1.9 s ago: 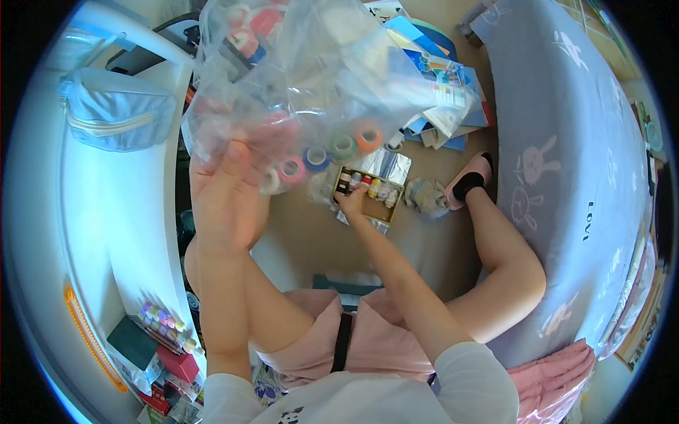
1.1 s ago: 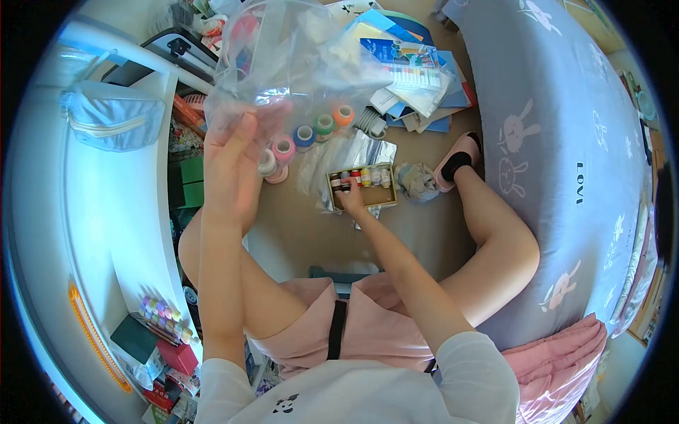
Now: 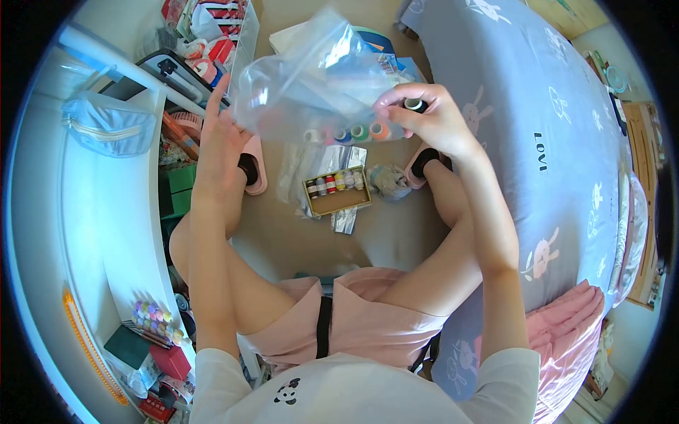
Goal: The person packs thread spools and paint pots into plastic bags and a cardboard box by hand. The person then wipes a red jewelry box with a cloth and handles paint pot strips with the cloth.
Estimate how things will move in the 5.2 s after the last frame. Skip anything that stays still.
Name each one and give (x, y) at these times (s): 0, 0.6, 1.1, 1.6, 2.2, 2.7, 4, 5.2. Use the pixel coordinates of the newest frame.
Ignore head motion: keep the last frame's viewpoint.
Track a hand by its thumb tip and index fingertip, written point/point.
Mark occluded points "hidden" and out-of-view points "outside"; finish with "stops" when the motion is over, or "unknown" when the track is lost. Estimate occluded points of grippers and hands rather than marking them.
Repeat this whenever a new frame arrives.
clear zip bag holding thread spools: (316, 87) (305, 182) (315, 176) (338, 179) (344, 195) (354, 200) (350, 209) (360, 207)
black thread spool: (415, 105) (359, 134) (321, 196) (330, 177) (317, 177) (316, 192) (319, 215) (327, 176)
left hand: (223, 104)/(237, 82) (306, 162)/(309, 134) (301, 149)/(295, 133) (343, 195)/(336, 164) (364, 232)/(370, 191) (372, 243)/(385, 207) (371, 238)/(384, 205) (375, 249)/(390, 221)
right hand: (388, 117)/(377, 113) (345, 148)/(345, 145) (316, 179)/(311, 175) (336, 179)/(326, 175) (327, 176)/(318, 178) (327, 189)/(320, 189) (319, 222)/(311, 214) (336, 177)/(330, 177)

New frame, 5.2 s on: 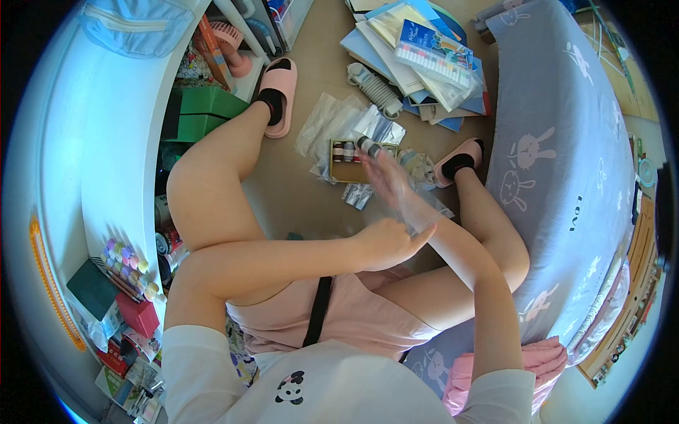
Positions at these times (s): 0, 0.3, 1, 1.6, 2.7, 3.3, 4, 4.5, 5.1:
clear zip bag holding thread spools: (399, 195) (401, 177) (423, 107) (460, 112) (470, 68) (455, 84) (411, 81) (361, 179) (355, 181)
black thread spool: (368, 146) (354, 144) (362, 147) (375, 152) (354, 132) (353, 149) (337, 137) (333, 205) (324, 205)
left hand: (404, 248)/(431, 225) (406, 217)/(431, 184) (375, 90)/(373, 72) (379, 161)/(378, 119) (378, 100)/(385, 102) (392, 125)/(395, 122) (363, 109)/(366, 107) (333, 192)/(332, 191) (358, 142)/(361, 124)
right hand: (380, 152)/(370, 148) (370, 155)/(363, 146) (455, 138)/(455, 129) (531, 139)/(532, 130) (472, 119)/(461, 112) (449, 132)/(448, 127) (430, 141)/(425, 129) (380, 208)/(380, 203) (362, 179)/(360, 178)

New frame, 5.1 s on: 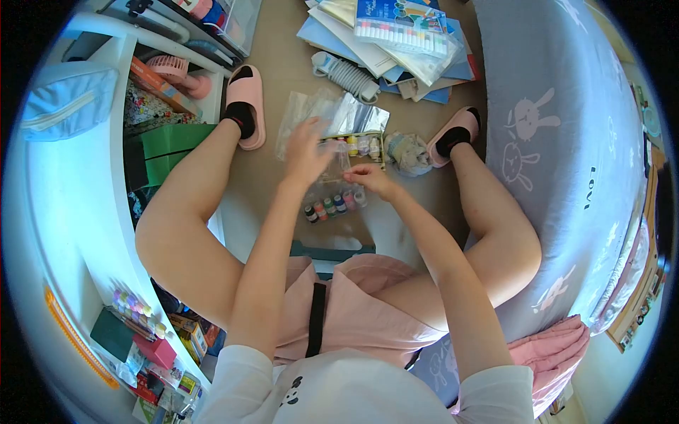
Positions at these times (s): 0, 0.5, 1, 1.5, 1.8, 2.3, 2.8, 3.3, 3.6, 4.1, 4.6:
clear zip bag holding thread spools: (333, 185) (340, 187) (342, 183) (343, 180) (343, 196) (338, 196) stops
yellow, lilac and cream thread spools: (363, 146) (363, 146) (363, 146) (363, 146) (363, 146) (362, 145) (361, 142) (358, 151) (356, 154) (358, 165) (360, 165)
red, grey and brown thread spools: (331, 150) (331, 150) (331, 150) (331, 150) (331, 150) (330, 149) (329, 150) (333, 158) (334, 163) (336, 169) (336, 169)
left hand: (329, 143)/(328, 123) (338, 139)/(335, 138) (323, 156)/(321, 152) (311, 133)/(309, 134) (332, 190)/(326, 190) (326, 167)/(326, 145) (325, 172)/(319, 143) (326, 166)/(330, 147) (331, 166)/(333, 153) (329, 165)/(337, 154) (330, 171)/(343, 154)
right hand: (346, 178)/(344, 176) (354, 181)/(355, 178) (357, 179)/(359, 178) (360, 198)/(352, 195) (364, 192)/(354, 186) (352, 167)/(358, 148) (358, 164)/(369, 141) (355, 160)/(369, 141) (347, 167)/(366, 146) (351, 173)/(354, 153) (355, 175)/(354, 155)

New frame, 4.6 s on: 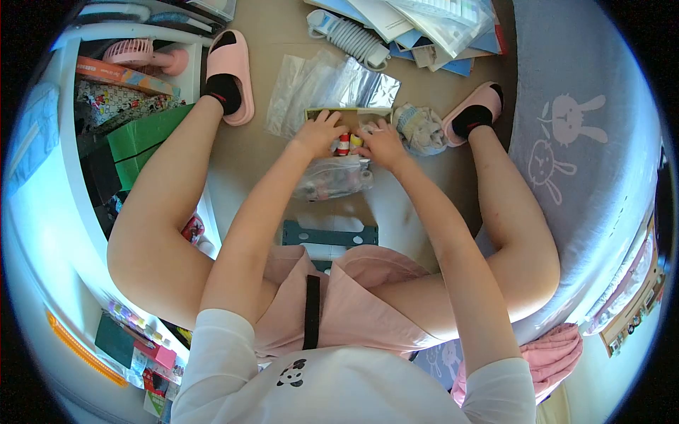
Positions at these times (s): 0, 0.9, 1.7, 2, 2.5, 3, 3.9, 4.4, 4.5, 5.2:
clear zip bag holding thread spools: (334, 178) (334, 178) (334, 178) (334, 178) (329, 200) (331, 192) (327, 170) (328, 165) (331, 166) (326, 162)
shallow yellow-edged cardboard box: (348, 130) (350, 137) (332, 160) (332, 160) (332, 160) (332, 160) (337, 106) (314, 102) stops
yellow, lilac and cream thread spools: (364, 140) (365, 146) (359, 141) (350, 175) (361, 183) (369, 160) (380, 131) (380, 123) (380, 129) (366, 122)
red, grey and brown thread spools: (336, 144) (336, 155) (332, 157) (319, 167) (327, 169) (327, 151) (326, 115) (321, 85) (318, 86) (315, 95)
left hand: (329, 150)/(344, 129) (340, 164)/(344, 144) (328, 160)/(336, 146) (337, 163)/(337, 156) (328, 173)/(337, 164) (337, 167)/(341, 162) (324, 122)/(329, 111) (327, 86)/(326, 77) (325, 87)/(324, 81) (323, 90)/(322, 87)
right hand: (358, 153)/(358, 131) (358, 159)/(362, 137) (336, 130)/(340, 124) (331, 178)/(335, 169) (343, 187)/(342, 174) (350, 161)/(350, 147) (362, 125)/(366, 110) (364, 112)/(367, 101) (362, 129)/(368, 116) (351, 125)/(354, 106)

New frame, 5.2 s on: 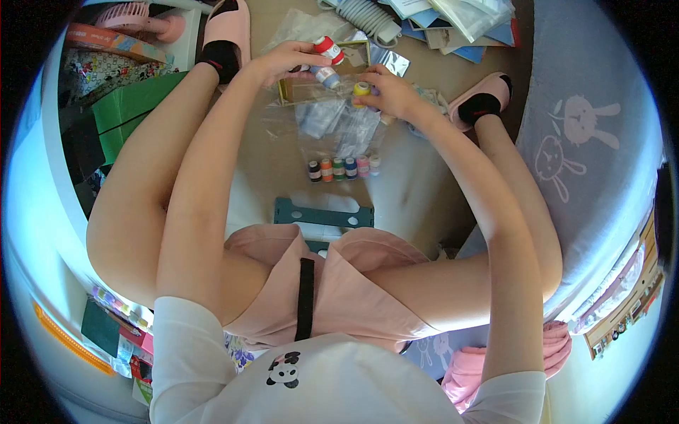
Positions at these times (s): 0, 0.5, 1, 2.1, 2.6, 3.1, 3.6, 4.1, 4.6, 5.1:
clear zip bag holding thread spools: (335, 134) (330, 133) (328, 135) (341, 147) (347, 156) (343, 161) (342, 138) (351, 128) (351, 131) (344, 132)
yellow, lilac and cream thread spools: (373, 98) (367, 108) (380, 115) (371, 126) (368, 139) (371, 135) (389, 104) (385, 93) (358, 108) (355, 112)
red, grey and brown thread spools: (321, 65) (326, 53) (349, 76) (338, 141) (343, 148) (346, 154) (354, 134) (341, 124) (328, 136) (325, 145)
left hand: (331, 60)/(329, 58) (333, 55)/(332, 50) (355, 83)/(355, 76) (351, 129)/(350, 124) (370, 128)/(374, 128) (338, 151)/(342, 142) (336, 136)/(350, 123) (335, 130)/(342, 129) (330, 138)/(337, 136) (329, 141)/(336, 135)
right hand: (357, 100)/(361, 80) (356, 113)/(357, 92) (370, 128)/(367, 105) (364, 138)/(359, 113) (363, 156)/(353, 135) (361, 147)/(356, 127) (379, 119)/(372, 97) (375, 106)/(374, 85) (351, 121)/(346, 100) (349, 128)/(345, 107)

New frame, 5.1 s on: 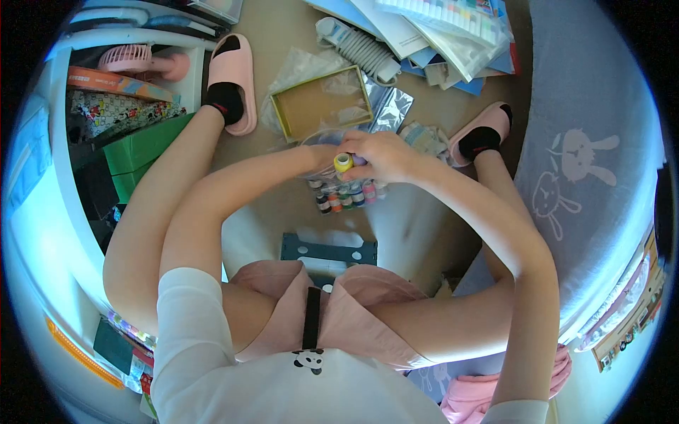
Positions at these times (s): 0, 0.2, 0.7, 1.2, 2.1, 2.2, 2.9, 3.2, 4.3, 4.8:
yellow, lilac and cream thread spools: (354, 162) (353, 165) (359, 160) (358, 162) (360, 161) (362, 160) (344, 162) (345, 164) (357, 174) (347, 175)
right hand: (348, 178)/(344, 157) (349, 180)/(344, 160) (353, 176)/(348, 154) (353, 177)/(348, 157) (354, 174)/(350, 154) (356, 175)/(352, 154) (338, 162)/(342, 146) (341, 156)/(342, 148) (348, 174)/(358, 163) (326, 168)/(333, 159)

